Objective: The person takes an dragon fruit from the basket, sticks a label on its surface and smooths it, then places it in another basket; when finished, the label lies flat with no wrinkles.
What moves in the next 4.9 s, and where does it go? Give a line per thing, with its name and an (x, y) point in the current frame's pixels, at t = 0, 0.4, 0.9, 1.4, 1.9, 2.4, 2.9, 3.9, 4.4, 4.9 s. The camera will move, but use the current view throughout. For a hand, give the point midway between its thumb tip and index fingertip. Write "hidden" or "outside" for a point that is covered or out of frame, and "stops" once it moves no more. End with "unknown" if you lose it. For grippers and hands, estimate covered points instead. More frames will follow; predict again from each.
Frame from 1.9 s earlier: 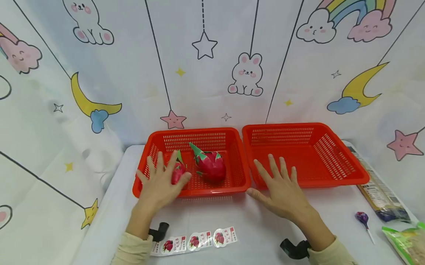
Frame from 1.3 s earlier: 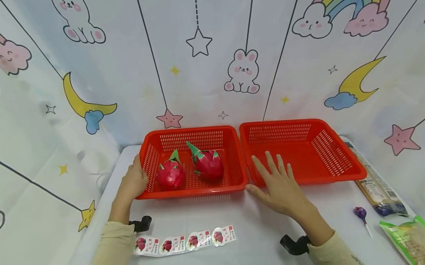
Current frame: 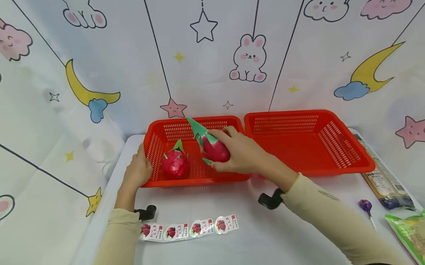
dragon fruit with dark green tip: (214, 148) (266, 223) (270, 235) (270, 234) (271, 236) (275, 242) stops
strip of dragon fruit labels: (181, 231) (181, 231) (181, 231) (165, 227) (167, 229) (162, 216) (162, 222) (166, 222) (164, 231) (170, 233)
dragon fruit label sticker: (226, 224) (226, 224) (226, 224) (226, 224) (224, 223) (206, 209) (229, 211) (230, 224) (246, 223) (260, 225)
dragon fruit label sticker: (202, 227) (202, 227) (202, 227) (206, 225) hidden hidden hidden (196, 216) (196, 232) (194, 232)
left hand: (145, 152) (145, 152) (145, 151) (207, 233) (204, 230) (185, 215) (207, 212) (195, 219) (193, 233) (239, 223)
right hand: (212, 152) (261, 225) (270, 243) (269, 242) (271, 241) (259, 221) (227, 207) (237, 222) (246, 218) (260, 221)

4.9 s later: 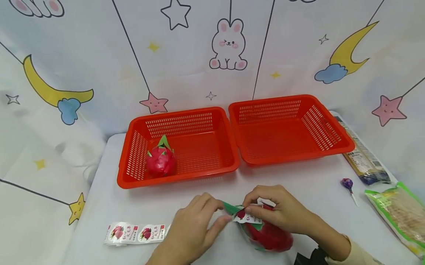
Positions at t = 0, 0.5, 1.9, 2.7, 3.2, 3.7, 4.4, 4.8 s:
dragon fruit label sticker: (248, 216) (271, 226) (271, 224) (270, 223) (271, 223) stops
left hand: (227, 216) (263, 222) (270, 216) (270, 215) (275, 232) stops
right hand: (248, 212) (272, 217) (275, 220) (278, 223) (278, 224) (291, 200) (329, 114) (331, 114)

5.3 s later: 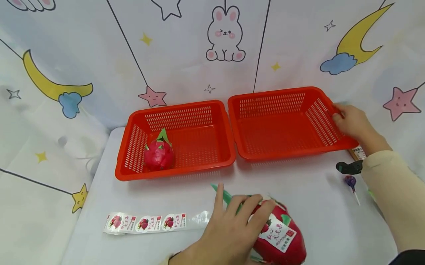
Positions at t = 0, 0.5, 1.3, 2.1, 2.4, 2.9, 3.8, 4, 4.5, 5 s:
dragon fruit with dark green tip: (276, 236) (319, 124) (305, 136) (294, 135) stops
dragon fruit with light green tip: (159, 155) (159, 155) (159, 155) (159, 155) (159, 155) (159, 155) (150, 151) (150, 151) (161, 141) (217, 195)
dragon fruit label sticker: (278, 233) (326, 114) (308, 129) (301, 128) stops
left hand: (278, 229) (319, 125) (308, 133) (136, 133) (127, 139) (125, 140) stops

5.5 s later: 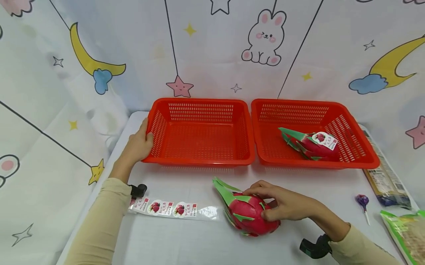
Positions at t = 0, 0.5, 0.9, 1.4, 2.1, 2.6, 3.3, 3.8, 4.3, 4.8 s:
strip of dragon fruit labels: (167, 209) (167, 209) (155, 205) (152, 198) (187, 191) (187, 188) (189, 190) (184, 188) (164, 194) (162, 193)
dragon fruit label sticker: (185, 210) (185, 210) (186, 210) (176, 205) (202, 192) (206, 194) (205, 190) (209, 189) (242, 191) (247, 190)
right hand: (254, 208) (253, 206) (252, 203) (252, 201) (204, 185) (205, 189) (204, 185) (213, 188) (242, 183) (248, 182)

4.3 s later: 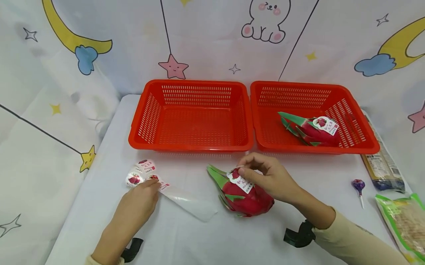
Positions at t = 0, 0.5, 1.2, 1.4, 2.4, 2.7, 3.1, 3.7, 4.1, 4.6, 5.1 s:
strip of dragon fruit labels: (159, 184) (157, 183) (161, 200) stops
dragon fruit label sticker: (240, 180) (246, 179) (251, 190) (251, 189) (250, 196) (250, 195) (250, 197) (251, 196) (251, 197) (252, 199) (253, 200)
left hand: (160, 192) (160, 196) (243, 184) (242, 183) (238, 188) (237, 187) (238, 188) (238, 188) (248, 186) (256, 196) (255, 204)
right hand: (241, 172) (247, 172) (249, 180) (250, 181) (256, 195) (255, 198) (257, 200) (262, 195) (262, 197) (276, 182) (368, 99)

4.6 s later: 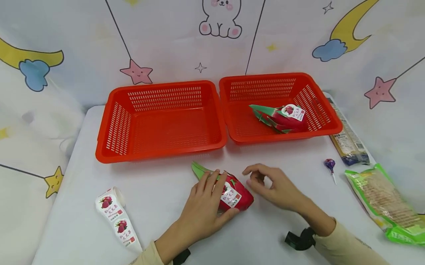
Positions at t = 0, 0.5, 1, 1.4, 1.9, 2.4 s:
dragon fruit with light green tip: (230, 192) (230, 193) (230, 192) (229, 196) (256, 147) (265, 113)
dragon fruit label sticker: (230, 195) (231, 196) (232, 195) (231, 196) (257, 142) (270, 109)
left hand: (234, 192) (234, 199) (234, 197) (233, 199) (257, 149) (268, 114)
right hand: (251, 175) (326, 84) (320, 93) stops

